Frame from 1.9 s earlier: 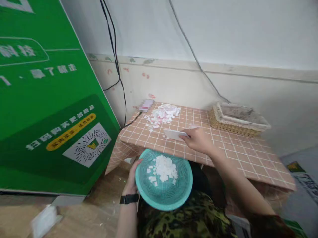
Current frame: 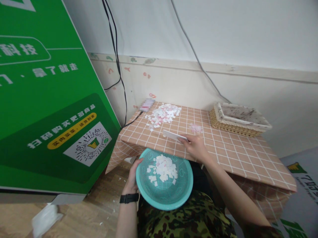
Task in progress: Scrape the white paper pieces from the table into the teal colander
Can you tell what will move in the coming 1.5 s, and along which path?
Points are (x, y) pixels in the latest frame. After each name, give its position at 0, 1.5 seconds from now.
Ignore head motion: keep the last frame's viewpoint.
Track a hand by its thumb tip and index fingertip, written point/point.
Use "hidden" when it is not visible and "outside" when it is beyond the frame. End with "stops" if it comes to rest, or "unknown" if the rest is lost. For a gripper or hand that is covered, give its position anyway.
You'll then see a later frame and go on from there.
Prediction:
white plastic scraper: (175, 136) (185, 133)
right hand: (181, 138)/(178, 137) (191, 139)/(187, 136)

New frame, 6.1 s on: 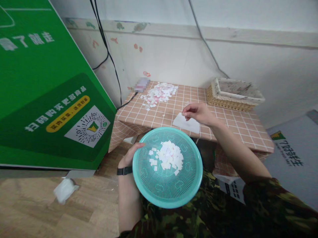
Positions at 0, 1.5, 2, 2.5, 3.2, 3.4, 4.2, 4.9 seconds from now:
teal plastic colander: (167, 167) hidden hidden hidden (153, 154) (154, 155) (158, 157) (160, 154)
white plastic scraper: (186, 123) (186, 123) (186, 123) (187, 124) (174, 109) (169, 119) (180, 111) (174, 127)
right hand: (183, 115)/(184, 115) (198, 101)/(196, 100) (194, 123)/(195, 113) (194, 127)/(198, 119) (182, 110)/(180, 110) (181, 123)/(174, 119) (187, 109)/(185, 111) (183, 131)/(177, 128)

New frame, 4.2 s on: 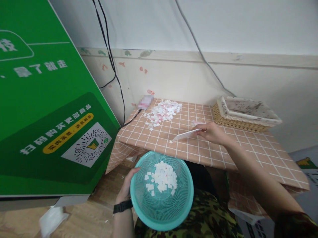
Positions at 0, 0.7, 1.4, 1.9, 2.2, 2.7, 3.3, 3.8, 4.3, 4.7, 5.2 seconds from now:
white plastic scraper: (187, 134) (182, 155) (170, 143) (154, 143) (172, 135) (160, 149) (201, 124) (166, 124) (166, 119) (174, 124) (177, 124)
right hand: (195, 132)/(193, 134) (192, 161)/(185, 156) (182, 153)/(174, 146) (162, 152)/(157, 146) (181, 145)/(175, 137) (172, 158)/(165, 150) (203, 129)/(202, 129) (172, 125)/(172, 127) (173, 119)/(178, 121) (180, 123)/(182, 123) (181, 124)/(183, 124)

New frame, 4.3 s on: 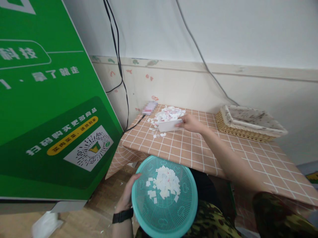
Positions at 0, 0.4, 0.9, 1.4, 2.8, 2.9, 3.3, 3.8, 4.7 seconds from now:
teal plastic colander: (164, 197) (165, 198) (167, 198) (166, 199) (167, 199) (167, 199) (167, 199) (167, 199) (168, 191)
white plastic scraper: (170, 126) (178, 131) (181, 130) (182, 134) (183, 135) (182, 136) (184, 136) (183, 138) (181, 153)
right hand: (178, 126)/(182, 128) (185, 130)/(187, 130) (186, 131)/(188, 132) (189, 135)/(190, 137) (189, 136)/(190, 139) (189, 137)/(191, 140) (190, 138)/(195, 142) (189, 140)/(191, 143) (190, 157)/(183, 153)

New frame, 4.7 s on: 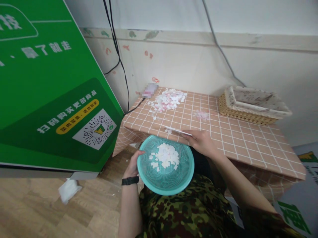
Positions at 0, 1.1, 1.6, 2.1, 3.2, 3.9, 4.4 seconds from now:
white plastic scraper: (178, 132) (163, 124) (175, 116) (173, 115) (184, 117) (213, 106) (223, 107)
left hand: (145, 152)/(149, 151) (149, 146)/(151, 150) (150, 145)/(153, 144) (148, 146)/(152, 148) unknown
right hand: (186, 136)/(180, 132) (174, 131)/(165, 125) (179, 120)/(177, 125) (176, 117)/(175, 124) (187, 119)/(185, 124) (219, 109)/(217, 110) (226, 110)/(225, 111)

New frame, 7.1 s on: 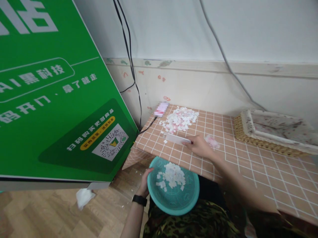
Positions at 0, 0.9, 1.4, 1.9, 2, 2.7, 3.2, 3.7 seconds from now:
teal plastic colander: hidden (167, 182) (167, 183) (166, 183) (164, 183) (148, 180) (144, 177) (146, 176)
white plastic scraper: (178, 140) (175, 146) (170, 131) (170, 130) (170, 133) (170, 137) (159, 132) (151, 150)
right hand: (185, 142)/(185, 145) (183, 148)/(182, 152) (177, 133)/(177, 134) (176, 132)/(177, 134) (176, 135)/(176, 137) (173, 141)/(173, 143) (163, 134)/(164, 136) (158, 149)/(160, 152)

